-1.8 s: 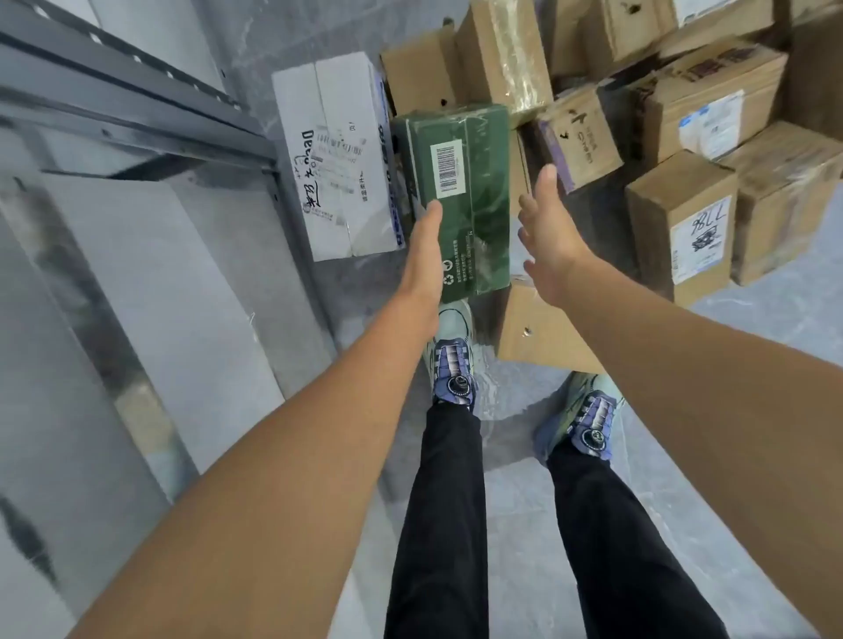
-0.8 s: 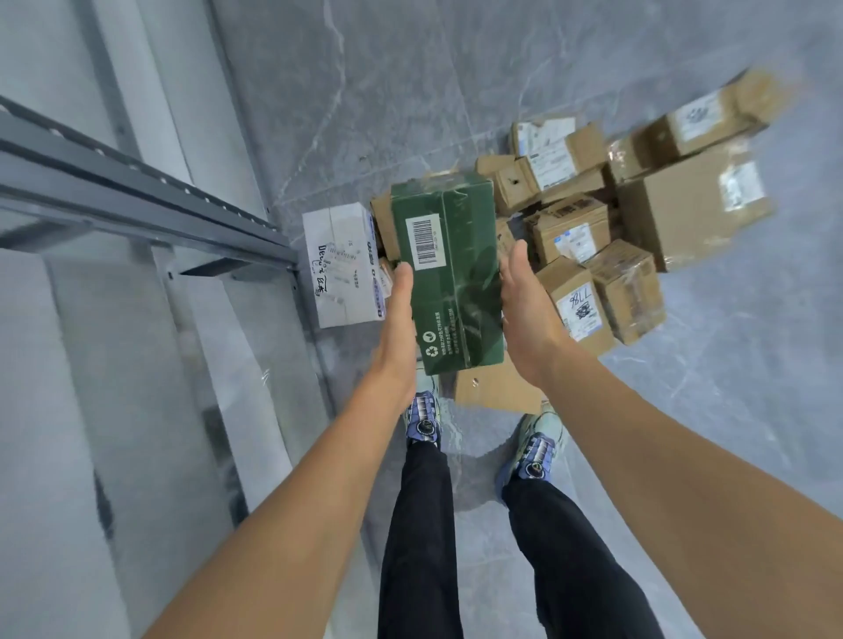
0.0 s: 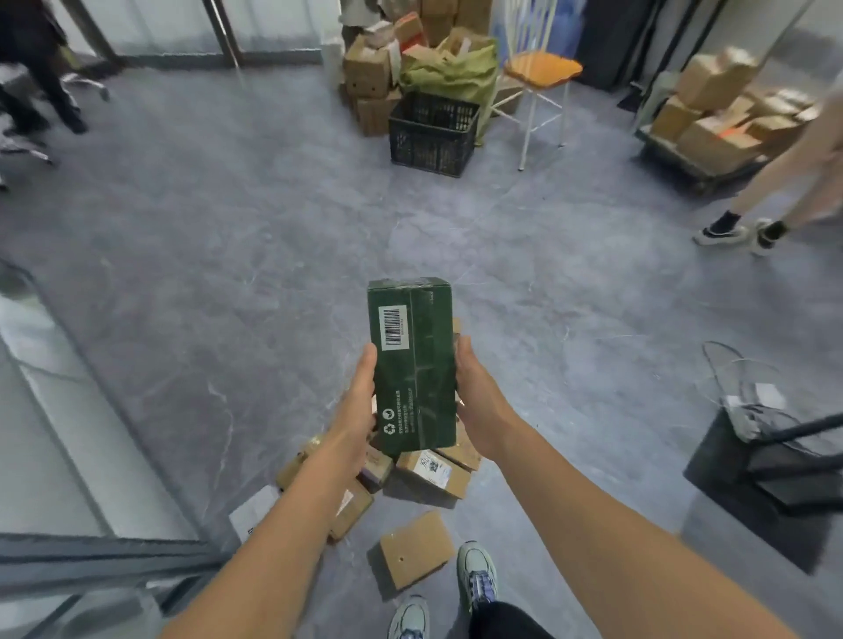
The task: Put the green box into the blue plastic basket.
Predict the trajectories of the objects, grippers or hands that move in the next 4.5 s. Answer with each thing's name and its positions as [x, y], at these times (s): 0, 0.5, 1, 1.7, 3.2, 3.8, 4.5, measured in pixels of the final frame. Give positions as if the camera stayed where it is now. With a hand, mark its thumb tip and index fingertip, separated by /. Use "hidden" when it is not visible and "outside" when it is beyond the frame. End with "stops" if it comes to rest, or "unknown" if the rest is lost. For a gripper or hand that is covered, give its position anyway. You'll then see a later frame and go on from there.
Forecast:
green box with barcode: [412, 365] [627, 403] outside outside outside outside outside
left hand: [372, 346]/[404, 353] [594, 350]/[622, 373] outside outside outside outside outside
right hand: [463, 339]/[424, 355] [701, 406]/[633, 395] outside outside outside outside outside

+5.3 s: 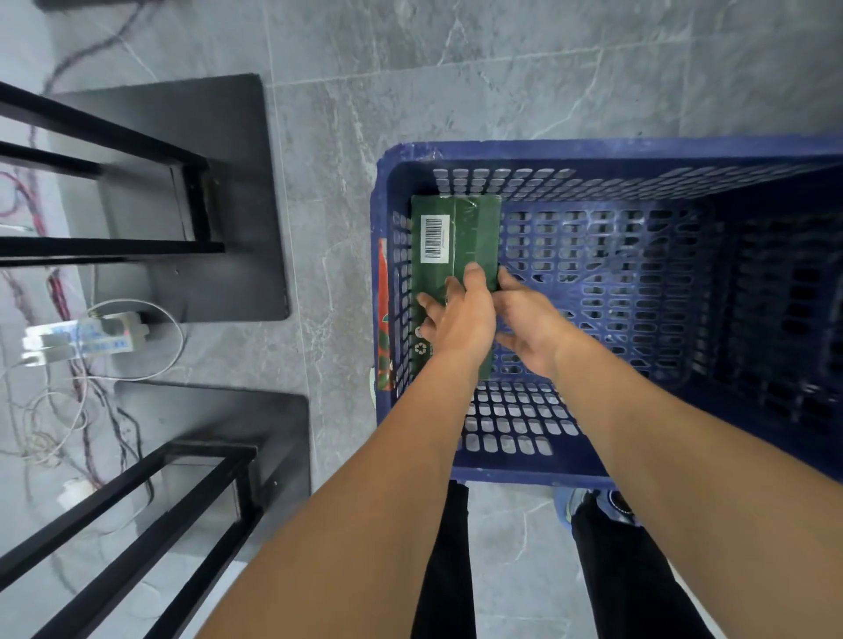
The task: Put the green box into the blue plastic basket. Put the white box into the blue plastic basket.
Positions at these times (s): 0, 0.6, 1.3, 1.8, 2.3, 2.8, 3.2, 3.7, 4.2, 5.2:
green box with barcode: [456, 270] [462, 292] stops
left hand: [471, 266]/[452, 275] [470, 248]/[466, 269] unknown
right hand: [478, 317]/[490, 273] [532, 245]/[535, 237] unknown

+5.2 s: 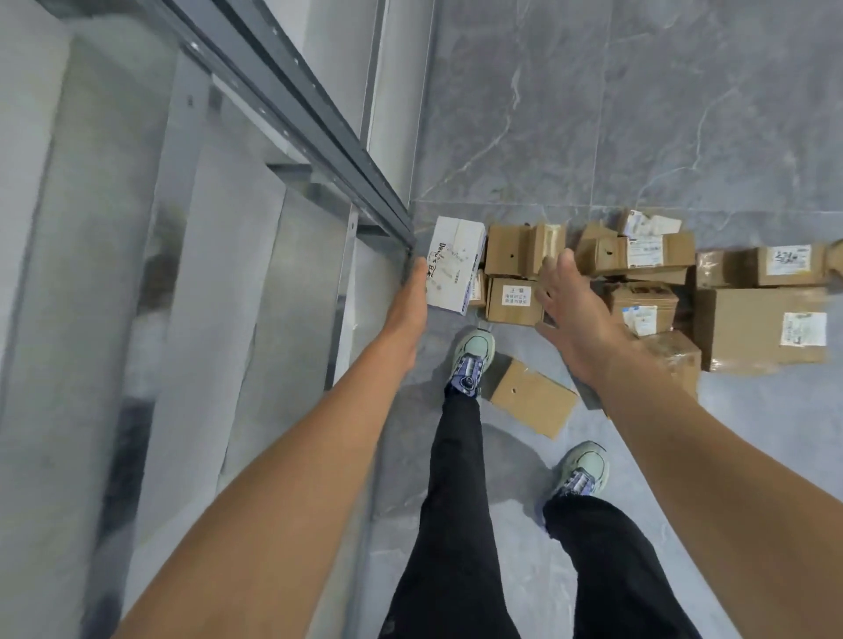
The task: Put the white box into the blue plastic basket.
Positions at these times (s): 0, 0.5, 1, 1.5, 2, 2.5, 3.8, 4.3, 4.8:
white box with handwriting: [454, 264] [454, 264] [451, 264] [468, 258] [616, 265] outside hidden hidden outside
left hand: [425, 259]/[434, 268] [426, 238]/[432, 247] [429, 242]/[446, 254] [442, 238]/[464, 250] [585, 213]/[621, 240] outside unknown
right hand: [562, 248]/[546, 257] [484, 241]/[485, 262] [479, 251]/[465, 253] [502, 243]/[475, 255] [727, 252]/[636, 265] unknown

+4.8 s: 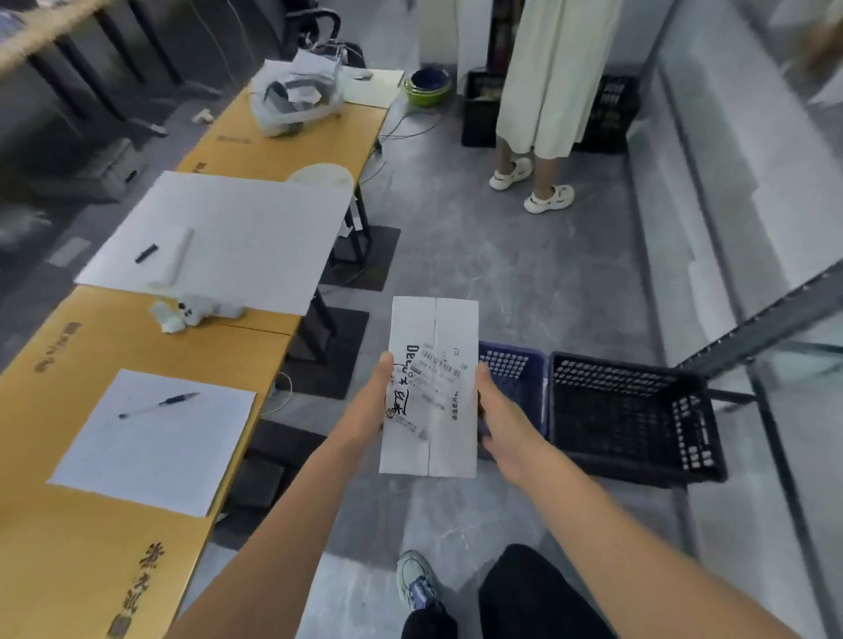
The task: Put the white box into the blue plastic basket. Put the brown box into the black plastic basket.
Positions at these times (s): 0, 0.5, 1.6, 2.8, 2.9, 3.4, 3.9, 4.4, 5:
white box with handwriting: [431, 386] [481, 335] [464, 384] [457, 385] [458, 383] [456, 390] stops
left hand: [388, 354]/[419, 368] [455, 306]/[457, 331] [457, 372]/[448, 380] [446, 380]/[438, 382] [446, 377]/[438, 380] [445, 291]/[444, 302] [404, 160]/[401, 169] [334, 142]/[331, 153] [119, 530]/[131, 514]
right hand: [474, 364]/[451, 381] [511, 323]/[496, 338] [481, 378]/[474, 385] [468, 375]/[471, 386] [469, 369]/[471, 380] [470, 289]/[469, 299] [457, 132]/[454, 151] [417, 87]/[399, 111] [151, 325]/[136, 346]

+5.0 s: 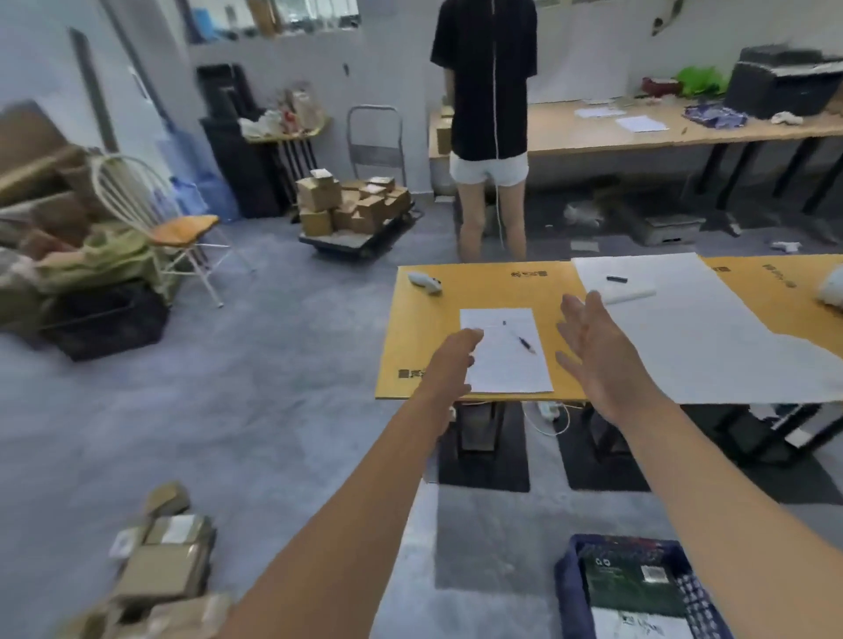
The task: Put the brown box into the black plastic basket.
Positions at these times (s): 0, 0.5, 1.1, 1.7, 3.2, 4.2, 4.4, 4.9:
brown cardboard box with small hole: hidden outside outside outside outside outside outside [47, 592]
left hand: [481, 331]/[484, 334] [173, 475]/[191, 472] outside outside outside outside outside outside
right hand: [583, 291]/[564, 295] [249, 396]/[260, 392] outside/[4, 611] outside outside outside outside/[22, 598] [83, 558]/[99, 558]

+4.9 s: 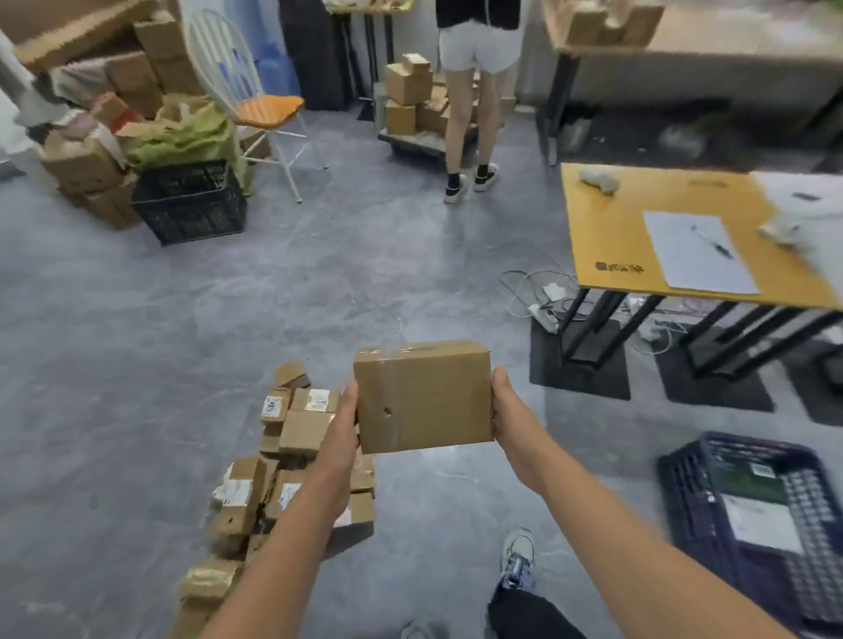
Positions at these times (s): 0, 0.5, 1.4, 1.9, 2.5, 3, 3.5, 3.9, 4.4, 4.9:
brown cardboard box with small hole: [424, 397] [673, 403] outside outside outside outside outside outside outside outside
left hand: [355, 381]/[387, 388] [634, 347]/[625, 352] outside outside outside outside outside outside outside outside
right hand: [495, 364]/[460, 375] [783, 409]/[711, 410] outside outside outside outside outside outside outside outside

